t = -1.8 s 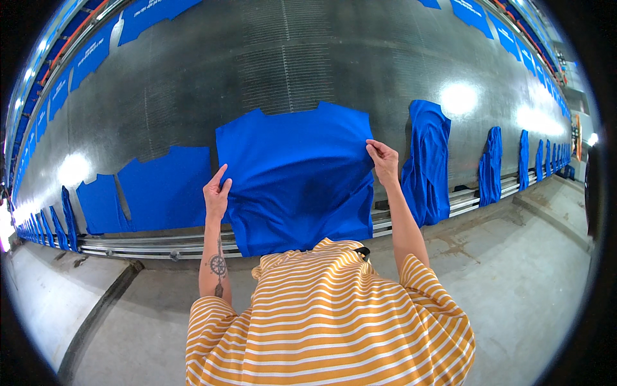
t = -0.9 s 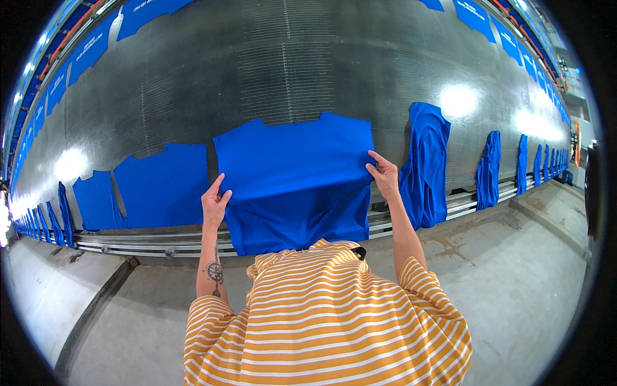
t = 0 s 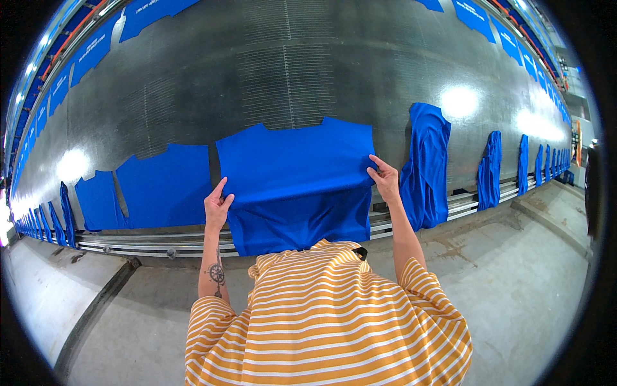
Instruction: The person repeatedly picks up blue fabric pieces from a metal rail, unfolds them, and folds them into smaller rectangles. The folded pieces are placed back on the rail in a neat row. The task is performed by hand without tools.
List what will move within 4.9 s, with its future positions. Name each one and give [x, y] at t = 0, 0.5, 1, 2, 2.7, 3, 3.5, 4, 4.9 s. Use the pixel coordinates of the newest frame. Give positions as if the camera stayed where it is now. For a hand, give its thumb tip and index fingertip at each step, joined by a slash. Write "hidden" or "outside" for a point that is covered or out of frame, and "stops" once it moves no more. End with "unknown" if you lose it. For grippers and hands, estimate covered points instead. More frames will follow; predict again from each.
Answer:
blue fabric shirt panel: [297, 184] [298, 184] [298, 185] [298, 189] [296, 185] [296, 180] [298, 192] [307, 226] [297, 178]
left hand: [234, 196]/[226, 178] [236, 196]/[228, 178] [236, 197]/[228, 178] [291, 156]/[288, 135] [252, 159]/[232, 140] [235, 250]/[229, 245] [243, 249]/[245, 251] [235, 273]/[239, 280] [248, 214]/[243, 214]
right hand: [368, 170]/[370, 156] [368, 170]/[370, 156] [368, 169]/[371, 154] [297, 158]/[295, 134] [338, 147]/[352, 124] [377, 228]/[374, 232] [368, 234]/[365, 235] [382, 258]/[382, 270] [348, 210]/[353, 205]

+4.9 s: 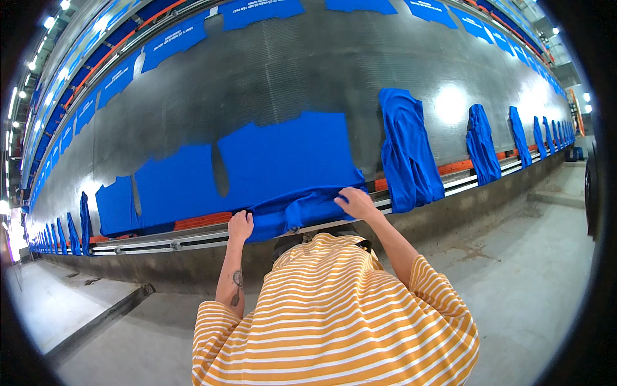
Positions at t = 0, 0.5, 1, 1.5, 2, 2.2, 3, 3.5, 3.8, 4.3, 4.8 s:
blue fabric shirt panel: [287, 172] [290, 160] [295, 155] stops
blue fabric shirt panel: [409, 151] [409, 151] [405, 149] [405, 151] [424, 191] [437, 202] [419, 142] [406, 145] [408, 145] [408, 149] [407, 151]
left hand: [248, 212]/[244, 214] [233, 211]/[230, 215] [329, 186]/[325, 186] [369, 139]/[369, 144] [371, 213]/[376, 209] [371, 227]/[375, 224] [352, 124]/[350, 119] [356, 145]/[344, 134] [356, 152]/[348, 137] [359, 163]/[348, 148] [358, 166]/[347, 151]
right hand: [338, 198]/[345, 195] [350, 196]/[356, 194] [416, 166]/[421, 163] [443, 143]/[437, 147] [462, 184]/[455, 187] [472, 185]/[470, 190] [454, 109]/[450, 109] [441, 124]/[438, 120] [446, 128]/[443, 121] [447, 137]/[445, 129] [448, 142]/[445, 133]

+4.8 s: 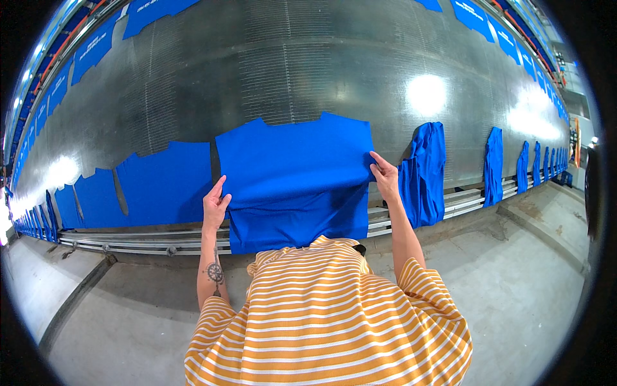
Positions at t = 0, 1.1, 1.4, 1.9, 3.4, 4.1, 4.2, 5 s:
left hand: [231, 195]/[224, 176] [235, 201]/[228, 181] [235, 196]/[228, 177] [236, 199]/[230, 179] [284, 173]/[282, 153] [284, 153]/[268, 129] [284, 153]/[267, 128] [247, 230]/[247, 233]
right hand: [371, 166]/[372, 153] [369, 172]/[370, 157] [369, 169]/[370, 153] [370, 168]/[371, 152] [319, 166]/[315, 149] [302, 155]/[308, 125] [302, 153]/[308, 123] [351, 221]/[352, 224]

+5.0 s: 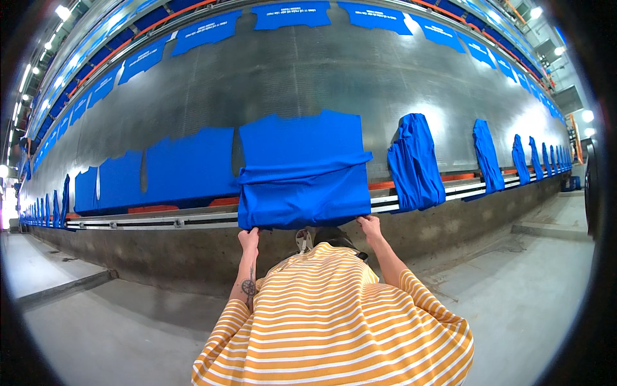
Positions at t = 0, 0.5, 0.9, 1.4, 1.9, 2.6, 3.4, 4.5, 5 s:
blue fabric shirt panel: [304, 172] [308, 197] [320, 199] [310, 168] [306, 152] [312, 145] stops
blue fabric shirt panel: [415, 163] [415, 163] [415, 163] [415, 163] [415, 163] [415, 163] [430, 163] [436, 186] [434, 149]
left hand: [255, 227]/[255, 232] [245, 247]/[245, 251] [241, 258]/[240, 262] [255, 204]/[248, 199] [239, 201]/[236, 203] [244, 202]/[239, 202] [386, 171]/[385, 170] [391, 191]/[391, 190] [374, 132]/[374, 130]
right hand: [356, 218]/[357, 221] [377, 232]/[381, 238] [394, 244]/[398, 252] [353, 191]/[360, 191] [367, 187]/[370, 189] [381, 186]/[381, 186] [460, 161]/[455, 163] [468, 181]/[466, 184] [461, 126]/[458, 128]

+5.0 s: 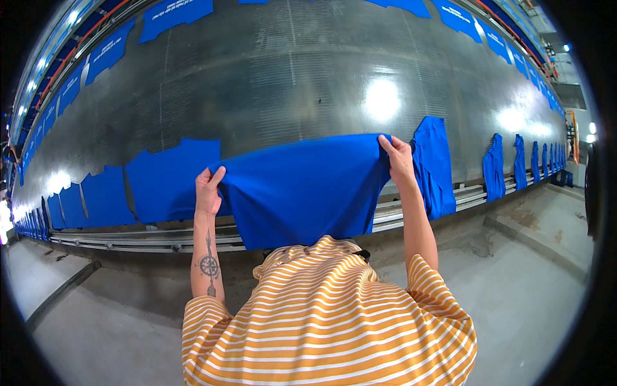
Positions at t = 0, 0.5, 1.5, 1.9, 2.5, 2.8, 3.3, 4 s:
blue fabric shirt panel: [304, 188] [302, 168] [302, 171] [301, 174] stops
left hand: [222, 170]/[224, 165] [238, 161]/[233, 151] [236, 181]/[228, 167] [237, 186]/[229, 172] stops
right hand: [380, 138]/[376, 139] [368, 137]/[364, 136] [369, 155]/[370, 144] [369, 159]/[370, 148] [370, 163]/[370, 152] stops

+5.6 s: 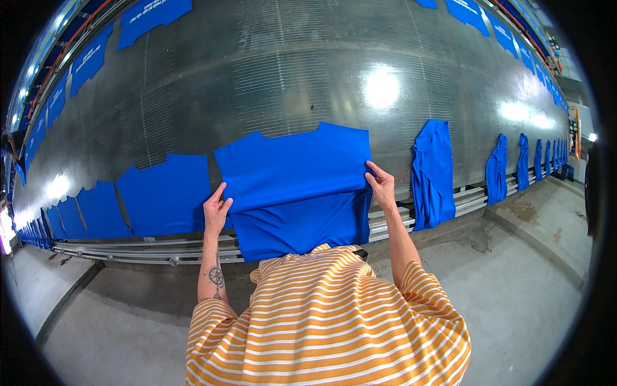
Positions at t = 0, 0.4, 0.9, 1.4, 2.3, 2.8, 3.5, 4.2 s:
blue fabric shirt panel: [297, 190] [297, 190] [297, 191] [300, 189] [297, 181] [304, 214] [309, 231] [294, 167]
left hand: [233, 199]/[225, 183] [233, 199]/[226, 183] [251, 178]/[246, 164] [282, 163]/[265, 139] [255, 245]/[251, 243] [245, 272]/[248, 271] [244, 285]/[244, 282] [240, 215]/[233, 217]
right hand: [366, 174]/[368, 161] [365, 173]/[367, 160] [338, 165]/[337, 154] [298, 164]/[302, 136] [356, 230]/[355, 228] [374, 251]/[372, 253] [392, 269]/[389, 278] [352, 203]/[361, 204]

